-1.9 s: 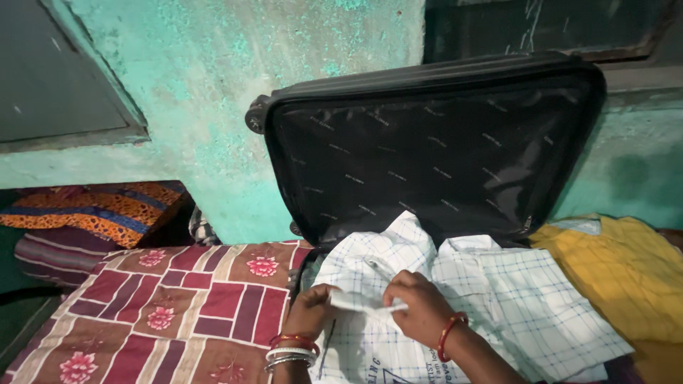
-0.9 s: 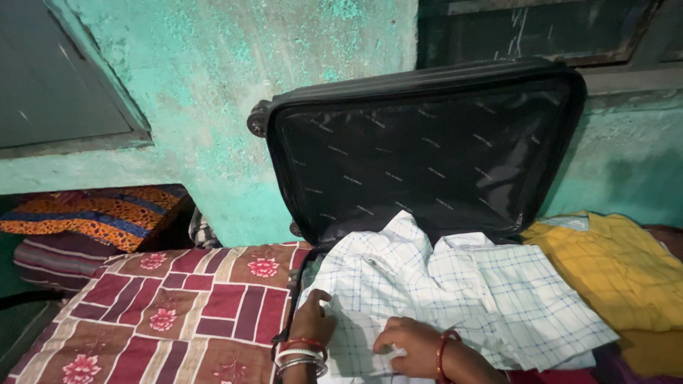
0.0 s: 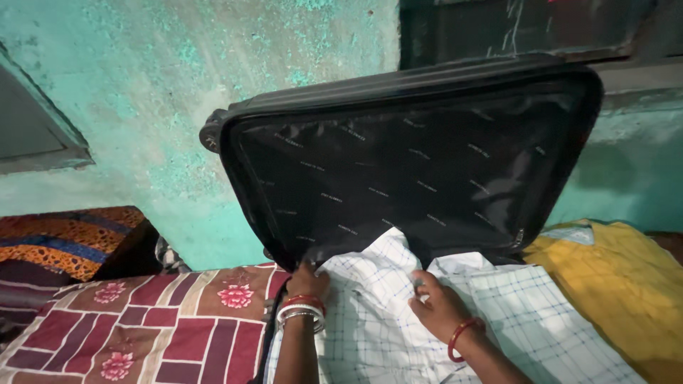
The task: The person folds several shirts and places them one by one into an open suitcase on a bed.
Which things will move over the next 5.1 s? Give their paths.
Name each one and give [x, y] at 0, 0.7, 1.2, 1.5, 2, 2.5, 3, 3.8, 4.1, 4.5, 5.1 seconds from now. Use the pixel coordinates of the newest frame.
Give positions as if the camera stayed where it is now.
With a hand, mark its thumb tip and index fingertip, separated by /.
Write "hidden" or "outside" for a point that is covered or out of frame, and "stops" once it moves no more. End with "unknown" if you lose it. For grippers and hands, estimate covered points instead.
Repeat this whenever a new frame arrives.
white shirt with blue checks: [411, 325] [402, 335] [409, 351] [408, 353] [407, 351] [410, 352] [412, 354] [418, 357] [416, 353] [410, 354] [387, 358]
left hand: [324, 271]/[312, 260] [305, 302]/[310, 296] [309, 352]/[308, 344] [317, 342]/[313, 342] [319, 343]/[316, 342] [332, 313]/[317, 298] [328, 315]/[326, 288] [322, 361]/[327, 340] [314, 325]/[308, 319] [314, 310]/[308, 315] [310, 314]/[293, 311]
right hand: [410, 301]/[415, 274] [402, 287]/[415, 259] [407, 337]/[399, 286] [401, 330]/[398, 278] [396, 301]/[411, 269] [391, 323]/[369, 278] [395, 329]/[373, 284] [410, 335]/[405, 324] [401, 316]/[393, 310] [395, 318]/[393, 306] [391, 314]/[388, 292]

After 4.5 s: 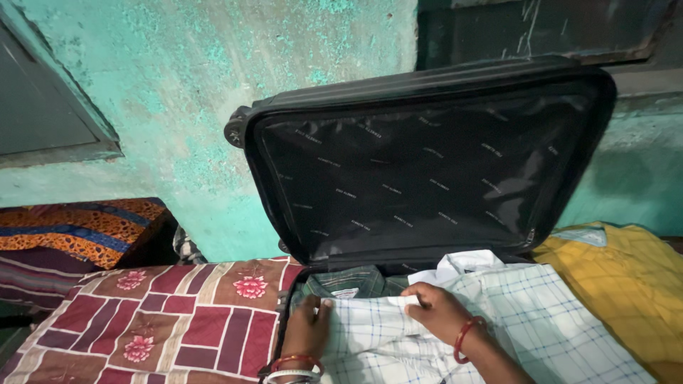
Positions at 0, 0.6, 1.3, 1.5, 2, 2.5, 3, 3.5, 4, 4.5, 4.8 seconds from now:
white shirt with blue checks: [422, 346] [400, 348] [448, 337] [448, 334] [433, 347] [427, 338] [433, 340] [457, 330] stops
left hand: [328, 301]/[322, 306] [325, 304]/[308, 301] [353, 307]/[336, 287] [353, 307]/[334, 285] [392, 288]/[368, 259] [495, 303]/[476, 289] [505, 305]/[475, 284] [568, 271]/[561, 242] [579, 264]/[582, 250] [529, 271]/[517, 262] [549, 246]/[553, 241]
right hand: [407, 310]/[405, 300] [404, 305]/[401, 285] [379, 324]/[381, 297] [380, 322]/[382, 297] [449, 292]/[447, 271] [531, 323]/[535, 317] [524, 371]/[521, 337] [623, 318]/[610, 302] [648, 314]/[633, 303] [635, 314]/[619, 303] [630, 312]/[618, 303]

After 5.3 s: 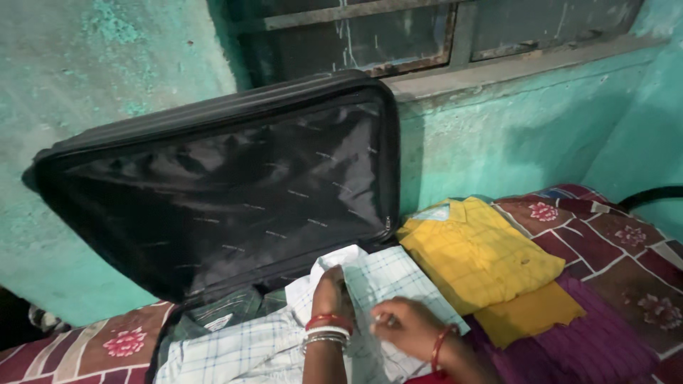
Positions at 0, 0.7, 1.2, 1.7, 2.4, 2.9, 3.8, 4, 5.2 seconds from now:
white shirt with blue checks: [299, 336] [333, 336] [321, 344] [281, 362] [284, 360] [315, 350] [313, 351] [278, 359] [226, 369]
left hand: [340, 266]/[348, 269] [300, 301]/[290, 287] [281, 343]/[270, 321] [244, 324]/[246, 314] [248, 327]/[238, 315] [291, 331]/[265, 306] [284, 333]/[273, 302] [248, 320]/[238, 310] [193, 379]/[185, 359]
right hand: [375, 328]/[375, 314] [433, 289]/[439, 288] [400, 271]/[401, 271] [297, 329]/[300, 323] [319, 312]/[326, 294] [339, 315]/[353, 295] [341, 314]/[339, 309] [314, 303]/[311, 293] [231, 312]/[253, 300]

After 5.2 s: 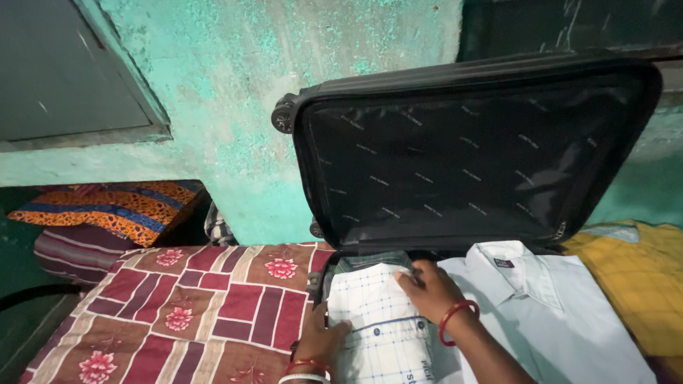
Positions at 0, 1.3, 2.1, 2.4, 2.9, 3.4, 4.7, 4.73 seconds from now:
white shirt with blue checks: [379, 325] [391, 284] [464, 299] [475, 303] [478, 315] [476, 314] [470, 312] [471, 312]
left hand: [346, 323]/[336, 303] [329, 254]/[385, 257] [423, 293]/[442, 273] [424, 292]/[429, 292] [426, 327]/[421, 334] [425, 332]/[417, 338] [417, 309]/[401, 276] [416, 309]/[401, 276]
right hand: [399, 276]/[413, 272] [415, 315]/[392, 267] [518, 277]/[484, 273] [515, 287]/[513, 262] [513, 300]/[512, 280] stops

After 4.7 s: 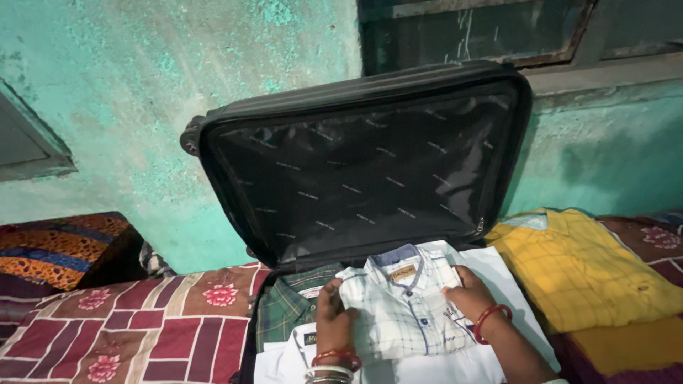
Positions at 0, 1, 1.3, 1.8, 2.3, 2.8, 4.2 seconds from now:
white shirt with blue checks: [408, 309] [417, 307] [415, 310] [416, 310] [422, 314] [420, 319] [637, 340]
left hand: [354, 314]/[339, 283] [363, 289]/[348, 262] [406, 300]/[380, 276] [404, 304]/[382, 279] [377, 299]/[343, 285] [382, 319]/[347, 291] [567, 317]/[568, 297]
right hand: [444, 290]/[445, 273] [452, 269]/[454, 250] [417, 289]/[416, 264] [420, 286]/[420, 267] [467, 288]/[484, 291] [452, 314]/[487, 313] outside

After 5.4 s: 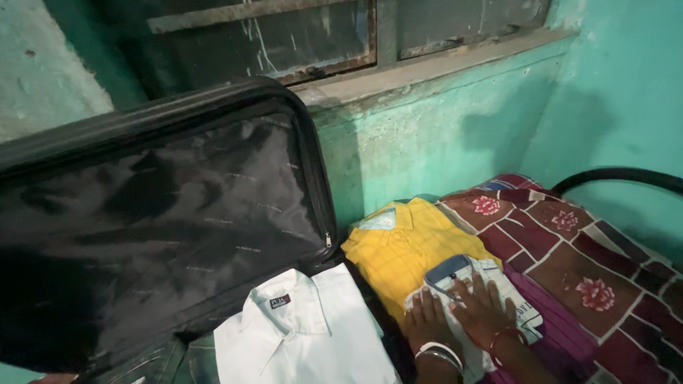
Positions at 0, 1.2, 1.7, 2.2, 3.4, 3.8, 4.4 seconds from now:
white shirt with blue checks: [470, 315] [458, 306] stops
plain white shirt: [307, 341] [307, 341] [307, 341] [312, 352] [300, 361] [244, 383] outside
left hand: [452, 332]/[432, 294] [303, 341]/[265, 306] [236, 380]/[197, 364] [231, 349]/[233, 348] [207, 341]/[253, 330] [171, 365]/[213, 349] outside
right hand: [452, 310]/[457, 283] [335, 300]/[340, 282] [254, 363]/[269, 320] [250, 362]/[264, 321] [282, 306]/[278, 315] [215, 354]/[200, 341] [241, 321]/[227, 289]

